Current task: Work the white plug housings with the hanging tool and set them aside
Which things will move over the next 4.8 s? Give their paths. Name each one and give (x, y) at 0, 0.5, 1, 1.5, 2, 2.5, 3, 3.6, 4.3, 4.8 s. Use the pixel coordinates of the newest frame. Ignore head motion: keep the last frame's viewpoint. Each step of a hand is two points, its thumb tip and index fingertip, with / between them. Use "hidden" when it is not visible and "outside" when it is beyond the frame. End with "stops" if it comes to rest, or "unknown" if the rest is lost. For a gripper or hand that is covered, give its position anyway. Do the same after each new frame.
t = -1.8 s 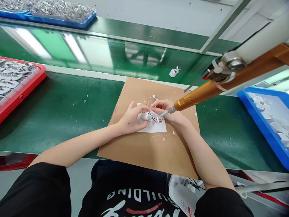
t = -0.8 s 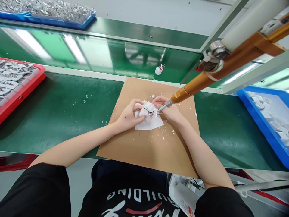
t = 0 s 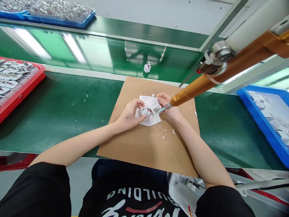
hanging orange dispensing tool with blue tip: (210, 79) (210, 79) (211, 80) (221, 82) (216, 83) (225, 90) (227, 90) (223, 94) (224, 98) (227, 99)
white plug housing with wires: (144, 111) (137, 101) (122, 67) (105, 62) (15, 36) stops
white plug housing with wires: (147, 68) (147, 68) (147, 68) (129, 61) (141, 108) (146, 116) (148, 120) (156, 128) (157, 130) (158, 130)
left hand: (145, 116)/(144, 106) (137, 106)/(134, 97) (123, 72)/(119, 62) (126, 66)/(130, 62) (145, 114)/(144, 107) (144, 118)/(147, 114) (142, 122)/(147, 121) (153, 128)/(153, 128) (156, 133)/(151, 132) (154, 131)/(159, 133)
right hand: (157, 98)/(157, 100) (161, 97)/(160, 95) (193, 96)/(181, 83) (189, 102)/(174, 92) (184, 89)/(182, 85) (194, 96)/(191, 92) (197, 93)/(192, 92) (190, 93)/(183, 94) (189, 96)/(185, 97) (191, 97)/(187, 96)

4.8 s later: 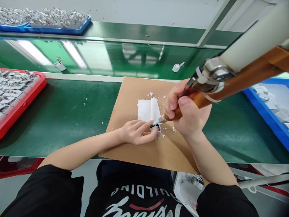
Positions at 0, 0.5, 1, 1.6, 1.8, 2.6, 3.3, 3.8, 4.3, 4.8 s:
hanging orange dispensing tool with blue tip: (211, 93) (211, 93) (211, 92) (212, 92) (211, 92) (212, 90) (219, 77) (216, 79) (216, 82) (213, 82)
white plug housing with wires: (156, 129) (156, 129) (156, 130) (155, 130) (155, 130) (154, 130) (141, 70) (133, 70) stops
white plug housing with wires: (177, 68) (177, 68) (177, 68) (177, 68) (177, 68) (177, 68) (177, 68) (136, 61) (145, 110) (138, 112)
left hand: (152, 130)/(158, 131) (152, 130)/(157, 131) (153, 129)/(156, 130) (152, 128)/(155, 130) (152, 129)/(156, 130) (150, 130)/(155, 130) (142, 73)/(142, 69) (122, 67)/(125, 64) (134, 110)/(137, 106) (137, 115)/(142, 106)
right hand: (179, 93)/(177, 93) (179, 93)/(177, 96) (179, 94)/(176, 94) (181, 94)/(179, 91) (183, 94)/(177, 95) (189, 92)/(181, 90) (193, 79)/(186, 82) (191, 83)/(183, 84) (190, 84)/(183, 84) (194, 83)/(183, 84)

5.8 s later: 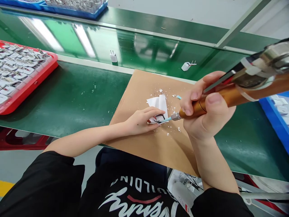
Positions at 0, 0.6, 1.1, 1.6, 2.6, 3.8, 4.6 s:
hanging orange dispensing tool with blue tip: (246, 90) (243, 93) (242, 93) (243, 92) (243, 92) (254, 85) (249, 87)
white plug housing with wires: (158, 119) (157, 118) (157, 119) (158, 119) (159, 120) hidden (145, 53)
white plug housing with wires: (186, 66) (186, 66) (186, 66) (186, 66) (186, 66) (186, 66) (151, 104)
left hand: (158, 123)/(165, 114) (159, 123)/(166, 114) (158, 124)/(166, 114) (155, 123)/(161, 114) (155, 124)/(161, 116) (136, 55)/(137, 55) (138, 105)/(144, 103)
right hand: (211, 90)/(206, 80) (207, 89)/(200, 91) (209, 90)/(199, 88) (212, 87)/(201, 88) (212, 89)/(204, 87) (215, 85)/(205, 85) (215, 86)/(202, 86)

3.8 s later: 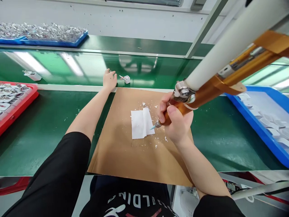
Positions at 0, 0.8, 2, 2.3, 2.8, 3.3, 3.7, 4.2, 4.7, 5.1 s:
hanging orange dispensing tool with blue tip: (192, 101) (187, 104) (184, 112) (184, 112) (184, 111) (185, 109) (185, 109) (184, 109) (184, 109) (185, 107)
white plug housing with wires: (127, 79) (124, 119) (141, 134) (139, 135) (138, 136) (136, 136) (135, 136) (134, 138) (133, 140) (128, 124)
left hand: (116, 75)/(117, 74) (120, 122)/(126, 119) (145, 137)/(147, 128) (145, 138)/(145, 128) (145, 137)/(145, 128) (141, 136)/(145, 127) (140, 136)/(143, 127) (140, 136)/(143, 127) (140, 136)/(144, 127) (133, 121)/(133, 114)
right hand: (167, 103)/(163, 102) (164, 106)/(160, 103) (162, 112)/(158, 109) (162, 112)/(156, 112) (161, 112)/(158, 111) (163, 110)/(158, 109) (163, 110)/(159, 110) (163, 110)/(159, 110) (163, 109)/(157, 108) (165, 108)/(159, 107)

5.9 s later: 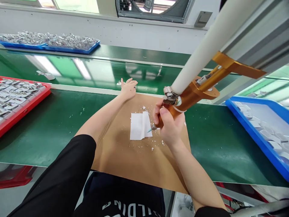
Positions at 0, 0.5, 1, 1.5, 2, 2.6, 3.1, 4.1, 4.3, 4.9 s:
hanging orange dispensing tool with blue tip: (181, 104) (181, 103) (178, 104) (177, 107) (174, 108) (175, 108) (174, 108) (176, 108) stops
white plug housing with wires: (139, 113) (127, 123) (123, 128) (130, 132) stops
right hand: (159, 106)/(157, 105) (160, 106)/(157, 105) (159, 106)/(156, 105) (156, 111)/(153, 108) (157, 110)/(152, 110) (156, 109)/(156, 110) (157, 109)/(154, 112) (158, 108)/(156, 110) (158, 108)/(157, 111) (158, 107)/(155, 108)

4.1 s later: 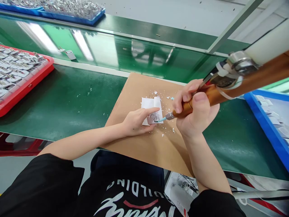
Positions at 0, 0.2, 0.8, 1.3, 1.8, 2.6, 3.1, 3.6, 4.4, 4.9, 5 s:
hanging orange dispensing tool with blue tip: (227, 90) (227, 90) (227, 89) (222, 85) (224, 82) (219, 78) (210, 77) (221, 77) (222, 84) (222, 87) (221, 87)
white paper tissue: (152, 105) (152, 105) (152, 105) (152, 105) (152, 105) (152, 105) (152, 105) (152, 105) (152, 105) (152, 105) (151, 117)
white plug housing with wires: (153, 118) (153, 118) (154, 118) (162, 103) (152, 66) (157, 64) stops
white plug housing with wires: hidden hidden hidden hidden hidden hidden hidden (158, 86) (144, 108) (146, 111) (148, 112)
left hand: (153, 124)/(158, 110) (153, 124)/(158, 110) (151, 123)/(158, 111) (148, 105)/(149, 92) (142, 69)/(140, 58) unknown
right hand: (197, 90)/(189, 93) (197, 89)/(189, 94) (196, 88)/(188, 90) (202, 83)/(189, 84) (200, 85)/(186, 86) (201, 86)/(185, 84) (191, 89)/(185, 85) (200, 84)/(186, 85) (203, 83)/(192, 85) (201, 86)/(185, 85) (201, 88)/(184, 84)

